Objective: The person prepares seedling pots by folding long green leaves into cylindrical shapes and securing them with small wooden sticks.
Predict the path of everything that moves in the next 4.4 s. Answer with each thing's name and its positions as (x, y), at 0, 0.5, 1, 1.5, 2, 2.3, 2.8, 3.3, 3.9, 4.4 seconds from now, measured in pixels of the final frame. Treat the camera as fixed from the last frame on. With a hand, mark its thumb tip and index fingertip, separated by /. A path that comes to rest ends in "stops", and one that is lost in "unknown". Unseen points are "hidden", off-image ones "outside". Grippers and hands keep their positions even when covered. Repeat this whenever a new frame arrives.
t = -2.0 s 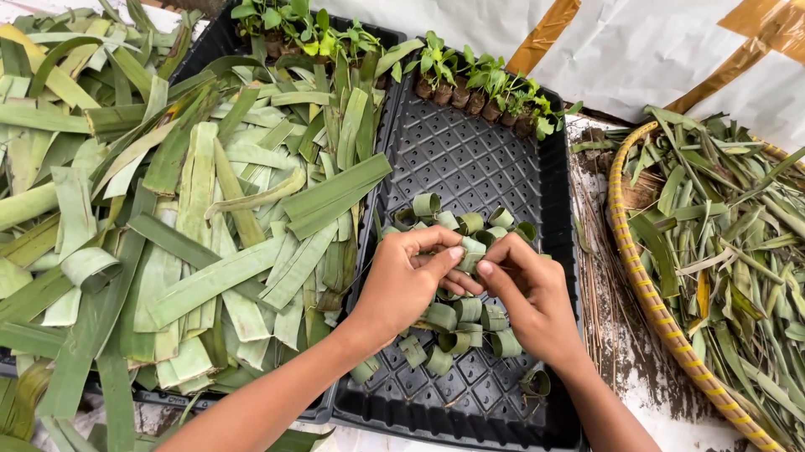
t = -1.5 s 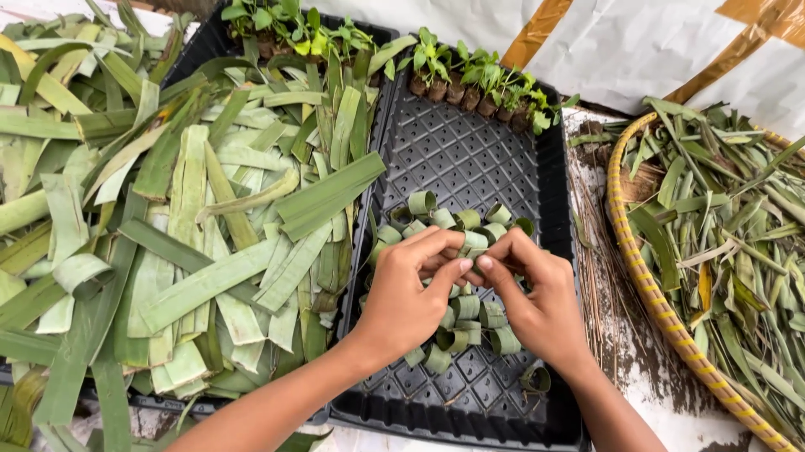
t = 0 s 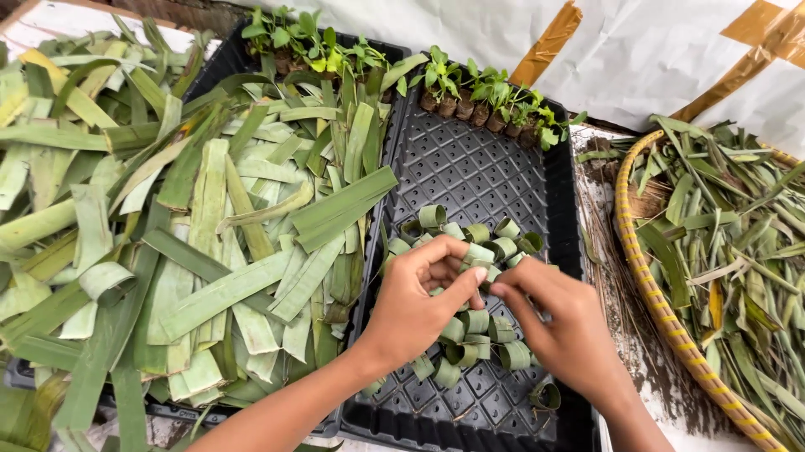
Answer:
small rolled green leaf ring: (478, 256) (476, 277) (482, 282) (486, 278) hidden hidden hidden hidden hidden hidden
broad green leaf strip: (341, 201) (341, 201) (341, 201) (341, 201) (341, 201) (341, 201) (376, 179) (411, 180) (491, 277) (489, 265)
left hand: (486, 272)/(484, 276) (465, 289)/(468, 265) (473, 291)/(477, 276) (472, 287)/(472, 261) (465, 280)/(467, 261) (434, 238)/(446, 234) (350, 197)/(358, 181) (377, 189)/(388, 186) (490, 279)/(491, 254) (474, 265)/(492, 253)
right hand: (498, 290)/(497, 297) (526, 300)/(527, 316) (525, 292)/(532, 298) (494, 296)/(489, 274) (457, 337)/(456, 320) (444, 293)/(436, 276) (377, 189)/(383, 160) (438, 168)/(443, 165) (503, 278)/(502, 277) (495, 284)/(516, 243)

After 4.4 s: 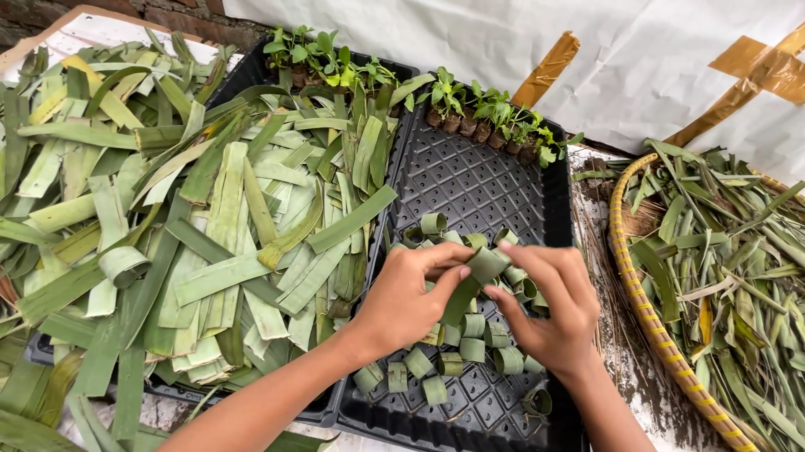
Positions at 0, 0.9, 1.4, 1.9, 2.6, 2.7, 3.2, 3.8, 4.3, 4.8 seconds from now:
broad green leaf strip: (482, 269) (468, 268) (476, 269) (504, 266) (495, 266) (497, 264) (481, 274) (485, 275) (474, 260) (475, 259)
short wooden stick: hidden hidden hidden hidden hidden hidden (507, 312) (496, 296) (483, 279) (486, 281)
left hand: (468, 268)/(485, 258) (463, 263)/(481, 259) (460, 266)/(483, 251) (493, 288)/(489, 268) (486, 279)/(487, 270) (488, 278)/(488, 272) (473, 278)/(482, 275) (477, 281)/(483, 279) (472, 273)/(473, 266) (477, 281)/(472, 270)
right hand: (487, 286)/(507, 247) (462, 300)/(473, 274) (471, 284)/(484, 284) (508, 278)/(517, 289) (501, 282)/(502, 279) (504, 281)/(503, 279) (517, 316)/(522, 316) (506, 317)/(512, 317) (490, 283)/(486, 286) (496, 285)/(489, 295)

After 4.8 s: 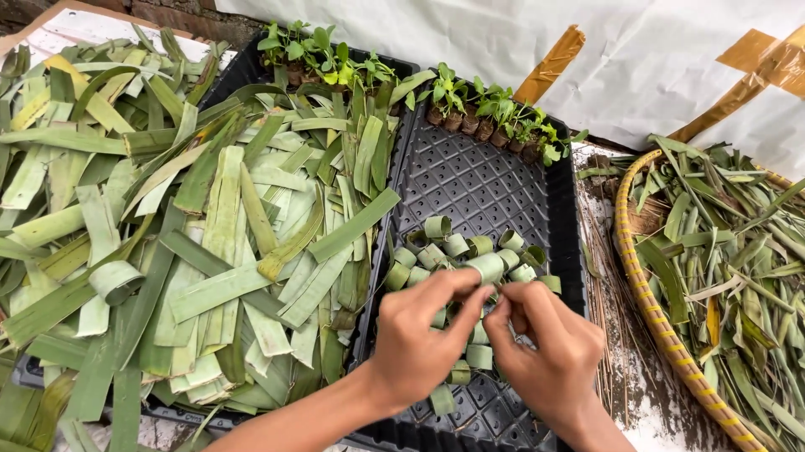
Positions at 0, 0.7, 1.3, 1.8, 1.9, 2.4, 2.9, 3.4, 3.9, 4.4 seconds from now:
broad green leaf strip: (485, 269) (489, 267) (484, 278) (484, 280) (487, 274) (486, 271) (483, 271) (485, 278) (493, 292) (490, 292)
left hand: (488, 292)/(483, 280) (478, 270)/(491, 263) (476, 275)/(485, 284) (477, 276)/(486, 286) (475, 276)/(495, 273) (484, 284)/(489, 274) (477, 283)/(488, 284) (471, 276)/(486, 280) (480, 290)/(492, 292) (482, 292)/(490, 292)
right hand: (506, 294)/(499, 304) (512, 283)/(507, 295) (503, 288)/(499, 303) (498, 294)/(494, 303) (502, 286)/(500, 299) (496, 289)/(492, 294) (493, 289)/(487, 295) (531, 312)/(521, 306) (507, 306)/(507, 313) (501, 300)/(499, 300)

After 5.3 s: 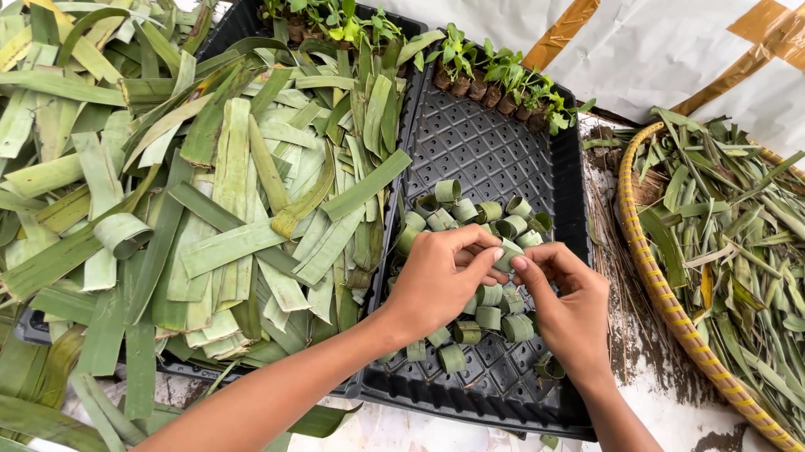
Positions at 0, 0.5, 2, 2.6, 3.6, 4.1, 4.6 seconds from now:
long thin wooden stick: hidden hidden hidden (657, 264) (606, 252) (596, 244) (658, 303)
left hand: (503, 253)/(509, 259) (490, 258)/(506, 257) (515, 270)/(523, 278) (622, 237)/(584, 209) (484, 219)/(484, 213) (446, 188)/(448, 177) (496, 253)/(498, 249)
right hand: (515, 262)/(513, 266) (540, 253)/(535, 255) (627, 299)/(625, 310) (639, 332)/(628, 334) (621, 298)/(613, 288) (666, 321)/(648, 308) (551, 306)/(553, 271)

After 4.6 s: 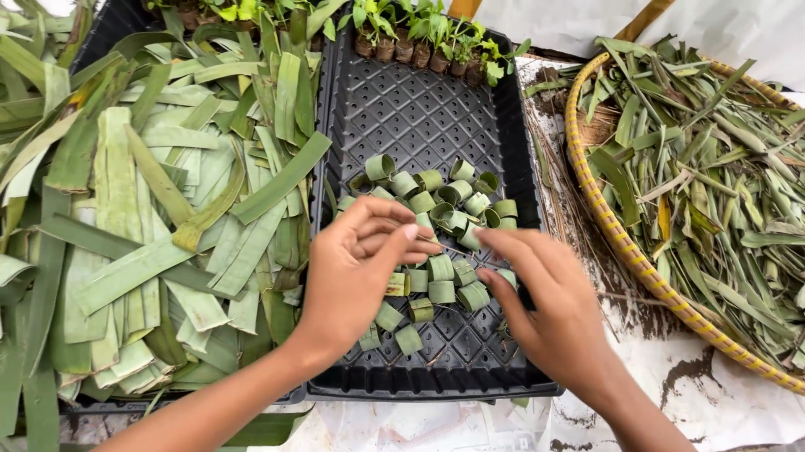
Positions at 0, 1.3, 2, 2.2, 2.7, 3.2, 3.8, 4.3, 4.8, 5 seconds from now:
narrow green leaf strip: (283, 180) (283, 180) (283, 180) (283, 180) (246, 180) (313, 193) (444, 216) (430, 206) (428, 213) (431, 215)
long thin wooden stick: (528, 267) (455, 272) (464, 269) stops
left hand: (414, 229)/(418, 223) (348, 233)/(357, 232) (310, 219)/(325, 223) (246, 258)/(256, 217) (229, 291)/(240, 233) (331, 233)/(346, 242) (450, 221)/(463, 211) (425, 200)/(449, 185) (433, 213)/(452, 189) (434, 214)/(454, 190)
right hand: (484, 273)/(480, 236) (400, 271)/(400, 268) (417, 242)/(414, 233) (357, 246)/(348, 232) (294, 142)/(301, 126) (391, 163)/(393, 165) (484, 216)/(463, 199) (447, 223)/(440, 207) (442, 237)/(452, 211) (446, 228)/(463, 224)

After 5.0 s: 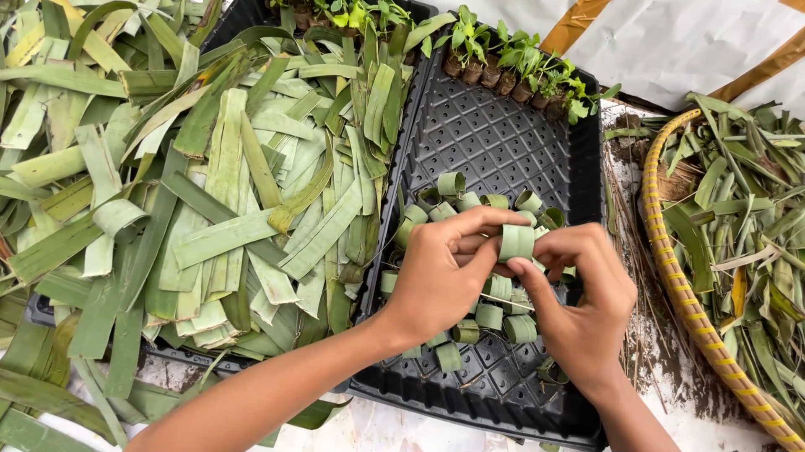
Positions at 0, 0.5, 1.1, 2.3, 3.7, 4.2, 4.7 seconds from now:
narrow green leaf strip: (516, 244) (543, 238) (538, 243) (500, 210) (522, 263) (503, 277) (493, 246)
long thin wooden stick: (506, 301) (506, 301) (506, 301) (522, 255) hidden (604, 284) (614, 260)
left hand: (504, 241)/(529, 222) (527, 269)/(529, 254) (529, 262)/(531, 249) (491, 224)/(494, 222) (513, 267)/(509, 269) (499, 271)/(499, 275) (482, 242)/(486, 248)
right hand: (515, 258)/(532, 257) (542, 253)/(547, 268) (540, 254)/(535, 259) (535, 258)/(536, 262) outside outside (708, 250)/outside

